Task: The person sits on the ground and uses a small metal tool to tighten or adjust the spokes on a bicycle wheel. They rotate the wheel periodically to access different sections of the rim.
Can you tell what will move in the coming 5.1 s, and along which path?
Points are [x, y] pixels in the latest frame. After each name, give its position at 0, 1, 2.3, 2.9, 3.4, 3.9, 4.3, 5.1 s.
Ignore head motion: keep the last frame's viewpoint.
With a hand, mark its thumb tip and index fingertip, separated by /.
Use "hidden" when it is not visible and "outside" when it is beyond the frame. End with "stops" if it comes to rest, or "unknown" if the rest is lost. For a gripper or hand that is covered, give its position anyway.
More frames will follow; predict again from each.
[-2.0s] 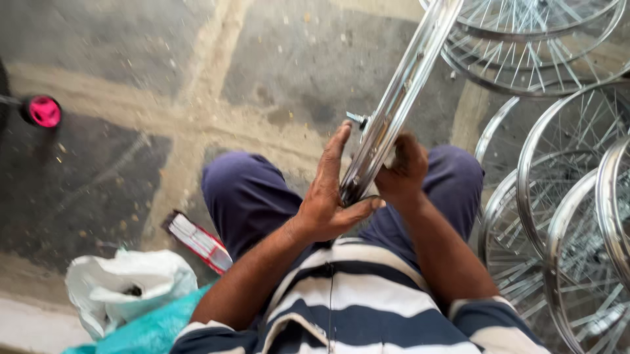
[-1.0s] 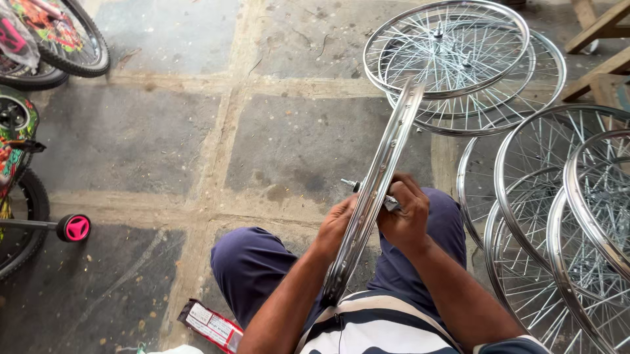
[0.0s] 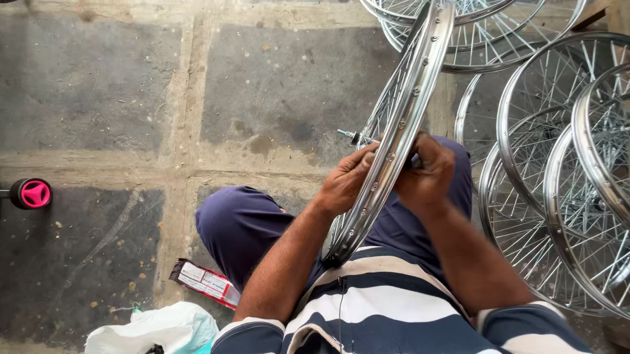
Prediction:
chrome spoked bicycle wheel: [396, 130] [391, 134] [363, 113] [377, 126] [368, 128] [370, 125] [370, 127] [381, 131]
small metal spoke wrench: [413, 160] [406, 164] hidden hidden [371, 158] hidden hidden hidden
left hand: [365, 158]/[383, 149] [362, 161]/[381, 152] [355, 201]/[328, 132] [365, 209]/[325, 134] [366, 211]/[321, 139] [366, 212]/[323, 140] [364, 215]/[325, 142] [362, 222]/[338, 156]
right hand: [378, 156]/[390, 144] [375, 166]/[380, 146] [371, 141]/[360, 135] [352, 153]/[352, 133] [366, 171]/[358, 141] [370, 179]/[352, 158] [371, 181]/[369, 145] [349, 173]/[348, 155]

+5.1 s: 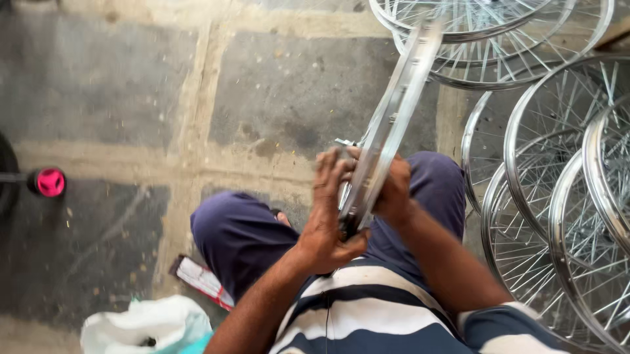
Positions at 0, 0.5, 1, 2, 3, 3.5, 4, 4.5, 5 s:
chrome spoked bicycle wheel: [386, 138] [379, 131] [389, 116] [384, 137] [390, 143] [400, 151] [398, 158] [397, 158] [383, 155]
small metal spoke wrench: hidden hidden [394, 146] [391, 160] [400, 186] [406, 201] [403, 207] [405, 205] [393, 208]
left hand: [361, 229]/[341, 160] [378, 214]/[338, 137] [376, 190]/[360, 124] [371, 199]/[355, 135] [374, 183]/[382, 162] [366, 191]/[384, 177] [363, 191]/[386, 179] [363, 192]/[385, 187] [361, 187]/[379, 179]
right hand: [352, 178]/[352, 160] [380, 177]/[386, 152] [385, 159]/[389, 147] [373, 164]/[383, 140] [384, 176]/[392, 159] [378, 199]/[384, 171] [377, 207]/[380, 176] [387, 215]/[384, 186] [364, 206]/[376, 188]

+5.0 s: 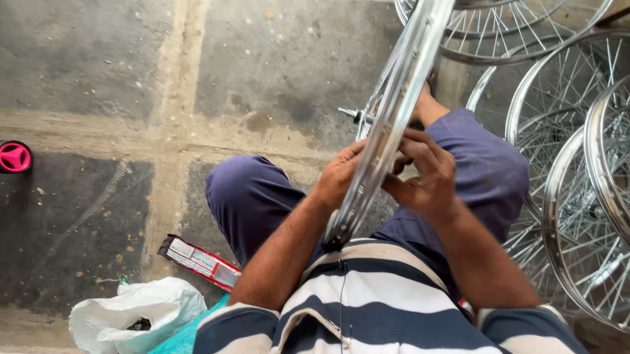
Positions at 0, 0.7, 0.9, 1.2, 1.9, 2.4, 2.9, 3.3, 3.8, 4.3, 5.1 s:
chrome spoked bicycle wheel: [391, 118] [407, 116] [409, 122] [412, 124] [405, 114] [396, 111] [396, 114] [399, 114] [405, 114] [414, 108] [403, 117]
small metal spoke wrench: [406, 171] [427, 161] [421, 165] [423, 165] [421, 137] [409, 139] [398, 141] hidden hidden hidden hidden
left hand: [367, 153]/[385, 145] [372, 151]/[392, 141] [378, 144]/[400, 142] [373, 155]/[392, 146] [397, 165]/[393, 77] [378, 192]/[355, 117] [373, 200]/[345, 117] [372, 203]/[343, 121] [382, 205]/[352, 130] stops
right hand: [373, 171]/[387, 151] [395, 161]/[397, 134] [393, 162]/[392, 139] [392, 166]/[400, 138] [410, 149]/[430, 121] [408, 121]/[397, 107] [376, 160]/[384, 131] [377, 157]/[367, 131] [377, 151]/[387, 123] [396, 148]/[411, 138] [380, 128]/[399, 112]

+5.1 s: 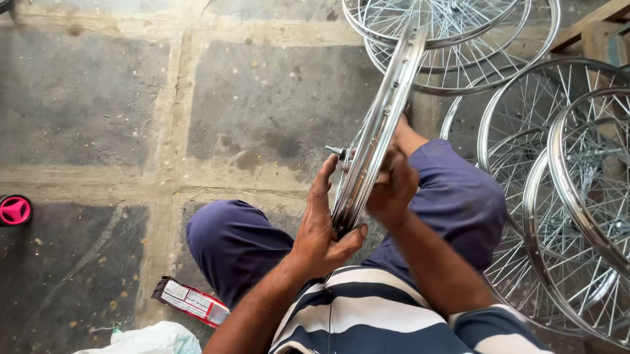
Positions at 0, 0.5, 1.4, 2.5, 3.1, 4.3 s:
chrome spoked bicycle wheel: [374, 146] [381, 144] [362, 142] [362, 146] [373, 149] [377, 151]
small metal spoke wrench: hidden hidden [367, 174] [382, 190] [393, 184] [388, 190]
left hand: [359, 229]/[328, 159] [363, 228]/[332, 164] [364, 223]/[320, 155] [336, 189]/[348, 169] [354, 176]/[371, 169] [349, 170]/[364, 162]
right hand: [356, 156]/[372, 141] [373, 191]/[360, 167] [356, 177]/[361, 152] [358, 188]/[359, 164] [363, 192]/[360, 159] [357, 180]/[367, 160]

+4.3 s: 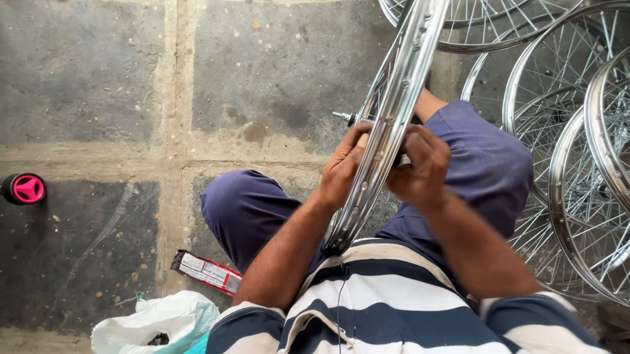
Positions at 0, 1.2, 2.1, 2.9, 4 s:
chrome spoked bicycle wheel: [391, 118] [392, 121] [368, 107] [382, 105] [380, 110]
small metal spoke wrench: [404, 160] [400, 160] [390, 158] hidden hidden
left hand: [361, 140]/[376, 131] [354, 147]/[375, 137] [378, 132]/[349, 61] [368, 200]/[335, 123] [363, 196]/[332, 130]
right hand: [369, 151]/[379, 128] [368, 147]/[384, 135] [368, 162]/[370, 148] [382, 142]/[367, 132] [351, 147]/[347, 131]

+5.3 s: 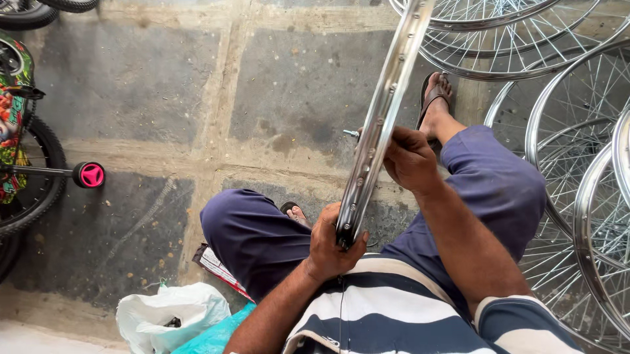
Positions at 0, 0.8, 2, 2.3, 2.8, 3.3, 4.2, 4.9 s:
chrome spoked bicycle wheel: [379, 123] [382, 122] [331, 105] [345, 142] [364, 140] [378, 137] [381, 141] [382, 141]
small metal spoke wrench: hidden hidden [463, 123] [370, 146] [362, 148] [355, 150] [375, 160] [382, 162]
left hand: [363, 232]/[349, 207] [361, 235]/[351, 211] [352, 169]/[329, 129] [329, 158]/[307, 113] [344, 187]/[324, 130] [349, 191]/[323, 134] [362, 200]/[324, 134] [365, 202]/[326, 139]
right hand: [389, 144]/[375, 137] [373, 176]/[363, 154] [447, 138]/[476, 123] [366, 163]/[376, 145] [356, 150]/[354, 136] [362, 141]/[352, 141] [365, 155]/[371, 140] [366, 159]/[382, 144]

